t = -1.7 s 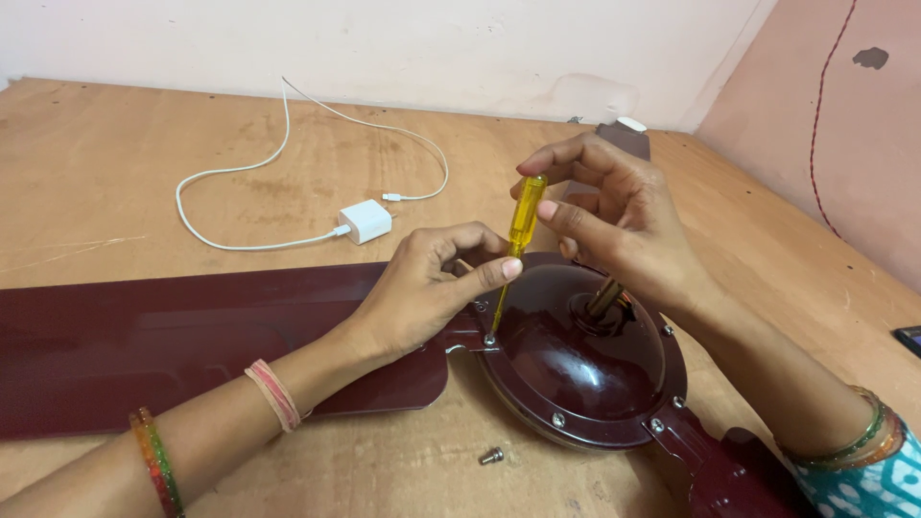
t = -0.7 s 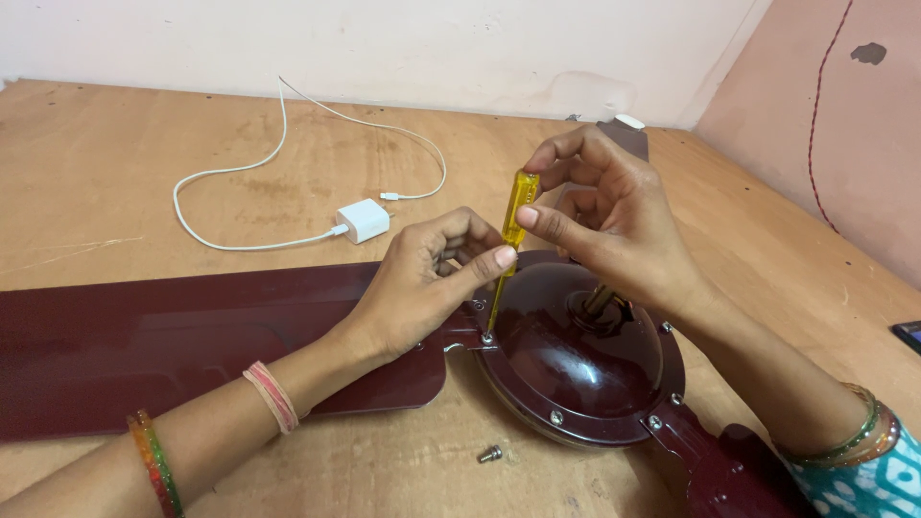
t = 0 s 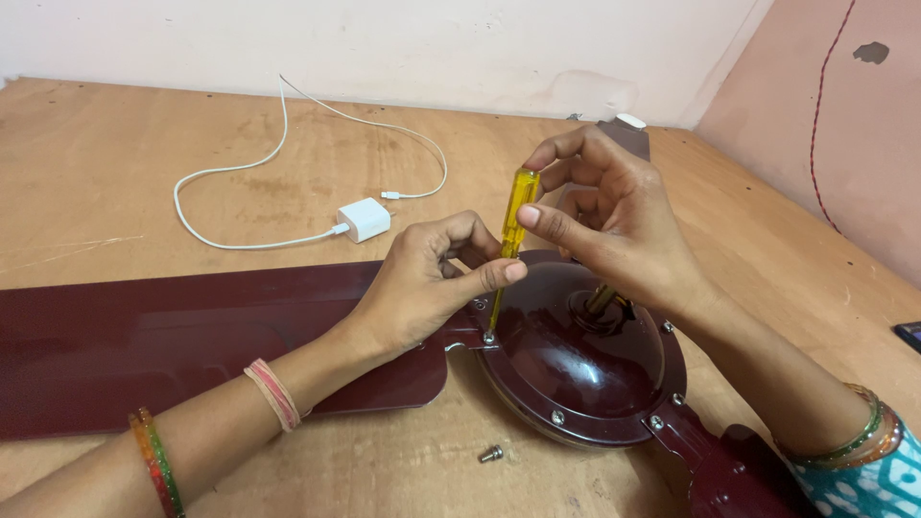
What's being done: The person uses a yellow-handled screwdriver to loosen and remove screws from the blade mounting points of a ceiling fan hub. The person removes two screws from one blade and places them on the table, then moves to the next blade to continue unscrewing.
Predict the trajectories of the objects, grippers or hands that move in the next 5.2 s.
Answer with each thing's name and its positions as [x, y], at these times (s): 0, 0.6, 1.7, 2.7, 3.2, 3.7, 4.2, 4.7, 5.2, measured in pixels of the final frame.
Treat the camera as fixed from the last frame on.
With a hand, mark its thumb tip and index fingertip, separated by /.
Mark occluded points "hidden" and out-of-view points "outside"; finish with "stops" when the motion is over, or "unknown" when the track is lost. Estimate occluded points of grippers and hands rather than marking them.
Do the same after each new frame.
yellow-handled screwdriver: [512, 237] [521, 239] [530, 247] stops
left hand: [520, 268]/[499, 272] [514, 264]/[516, 276] [532, 318]/[492, 309] [523, 292]/[490, 290] [520, 259]/[514, 273] [525, 276]/[507, 279] [526, 287]/[493, 288] [518, 267]/[512, 275] [524, 277]/[501, 277]
right hand: [525, 214]/[535, 171] [528, 208]/[550, 170] [528, 218]/[521, 174] [526, 214]/[537, 190] [547, 208]/[518, 179] [532, 211]/[534, 175] [534, 214]/[522, 174] [549, 209]/[514, 165] [530, 215]/[535, 181]

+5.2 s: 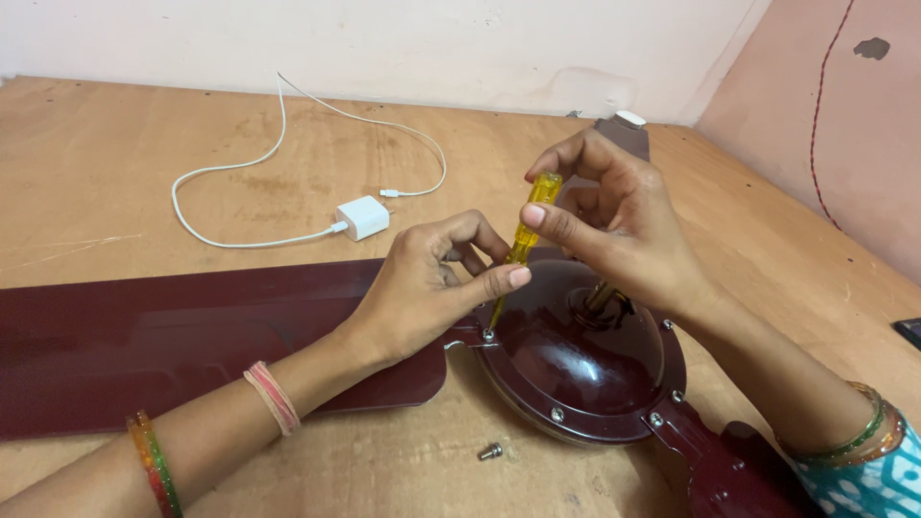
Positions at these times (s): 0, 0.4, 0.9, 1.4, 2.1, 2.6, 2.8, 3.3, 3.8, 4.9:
left hand: [523, 275]/[500, 276] [514, 253]/[515, 263] [518, 267]/[511, 263] [519, 275]/[489, 269] [518, 265]/[511, 275] [507, 254]/[521, 265] [510, 260]/[522, 270] [521, 273]/[507, 278] [512, 259]/[524, 275] [521, 275]/[508, 271]
right hand: [529, 213]/[534, 179] [536, 213]/[508, 164] [547, 206]/[518, 152] [531, 213]/[529, 173] [533, 211]/[534, 163] [544, 206]/[534, 169] [549, 203]/[539, 167] [536, 210]/[533, 169] [545, 210]/[533, 171] [552, 194]/[540, 161]

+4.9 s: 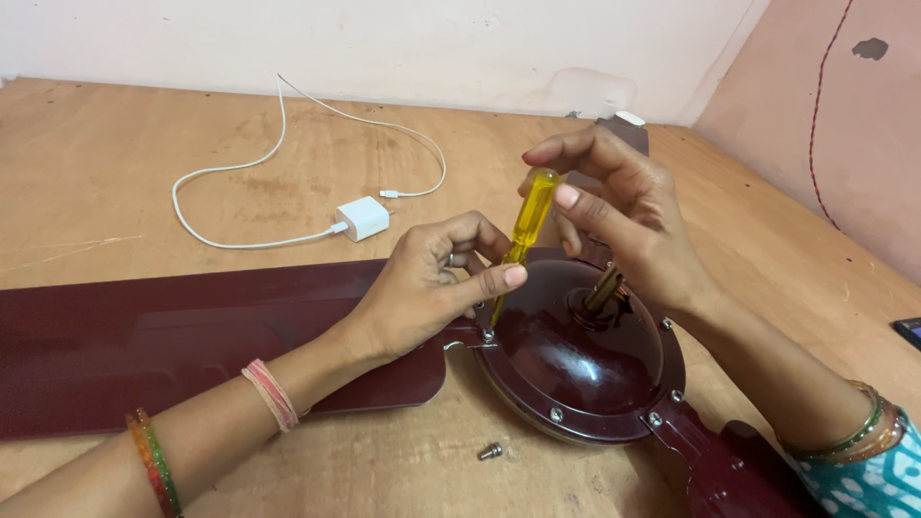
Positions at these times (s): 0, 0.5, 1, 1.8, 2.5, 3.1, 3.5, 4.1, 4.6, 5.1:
left hand: [520, 275]/[508, 271] [513, 258]/[499, 258] [519, 270]/[511, 272] [516, 257]/[502, 270] [518, 268]/[513, 266] [511, 257]/[522, 271] [521, 267]/[509, 269] [518, 267]/[511, 269] [521, 274]/[504, 274] [514, 262]/[518, 268]
right hand: [551, 194]/[539, 161] [548, 195]/[529, 164] [540, 201]/[539, 162] [542, 204]/[530, 170] [538, 205]/[534, 159] [544, 206]/[531, 162] [538, 210]/[532, 161] [541, 207]/[534, 160] stops

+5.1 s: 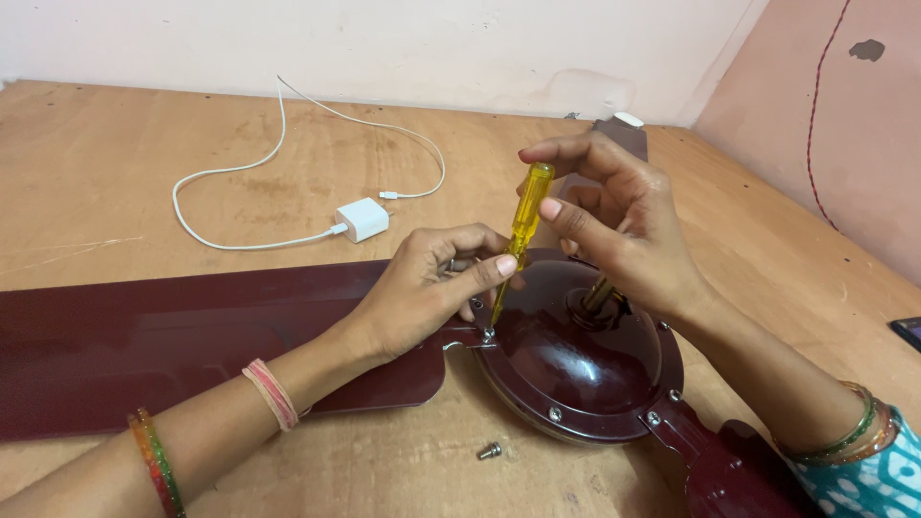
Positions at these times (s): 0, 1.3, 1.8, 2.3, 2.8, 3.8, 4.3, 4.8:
yellow-handled screwdriver: [521, 235] [526, 238] [531, 243] [560, 220] [591, 202] [613, 199] [678, 169] [712, 154]
left hand: [513, 263]/[518, 268] [517, 271]/[520, 268] [515, 263]/[513, 270] [513, 271]/[506, 277] [527, 336]/[521, 320] [479, 485]/[465, 476] [521, 382]/[507, 370] [509, 497]/[515, 491]
right hand: [544, 207]/[534, 160] [549, 201]/[531, 161] [542, 198]/[530, 170] [593, 151]/[574, 137] [641, 126]/[620, 110] [663, 115]/[646, 89] [743, 70]/[724, 42] [808, 47]/[770, 52]

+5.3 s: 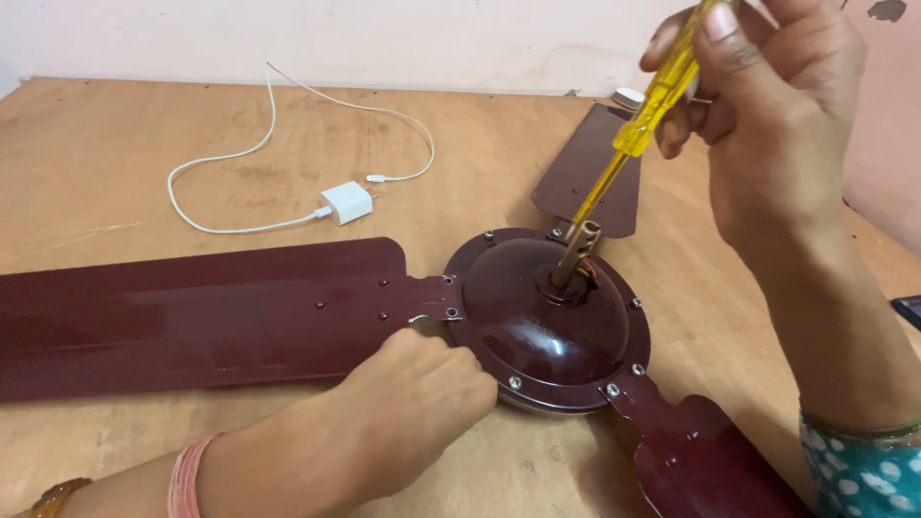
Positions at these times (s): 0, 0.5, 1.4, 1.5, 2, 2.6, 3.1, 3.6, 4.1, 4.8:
yellow-handled screwdriver: [645, 119] [650, 117] [635, 99] [632, 98] [673, 72] [668, 305] [661, 369] [643, 388] [716, 280] [591, 158]
left hand: [448, 422]/[462, 417] [444, 402]/[452, 397] [534, 206]/[520, 203] [534, 211]/[529, 210] [557, 229]/[539, 215] [588, 259]/[587, 225] [576, 247]/[583, 230] [568, 238]/[594, 236] [600, 185]/[604, 216] [562, 183]/[579, 191]
right hand: [719, 9]/[686, 10] [727, 10]/[695, 1] outside [672, 3]/outside [655, 67]/[655, 67] [647, 310]/[651, 300] [642, 373]/[644, 353] [625, 391]/[617, 365] [681, 252]/[669, 237] [588, 86]/[595, 95]

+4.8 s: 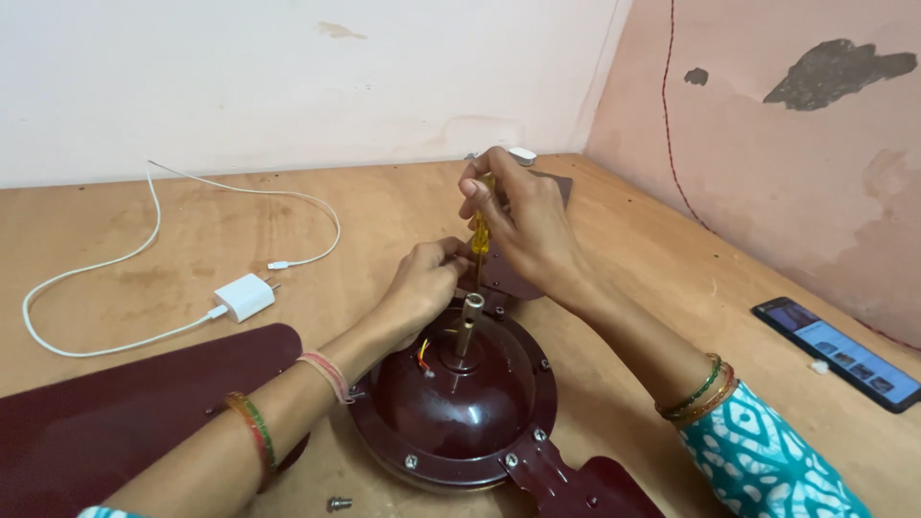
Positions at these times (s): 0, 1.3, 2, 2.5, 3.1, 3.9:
left hand: [461, 257]/[479, 261] [480, 253]/[493, 268] [484, 263]/[494, 267] [477, 271]/[484, 271] stops
right hand: [462, 179]/[471, 184] [470, 190]/[479, 194] [476, 205]/[471, 188] [484, 209]/[474, 183] [472, 208]/[485, 188] [474, 215]/[477, 199]

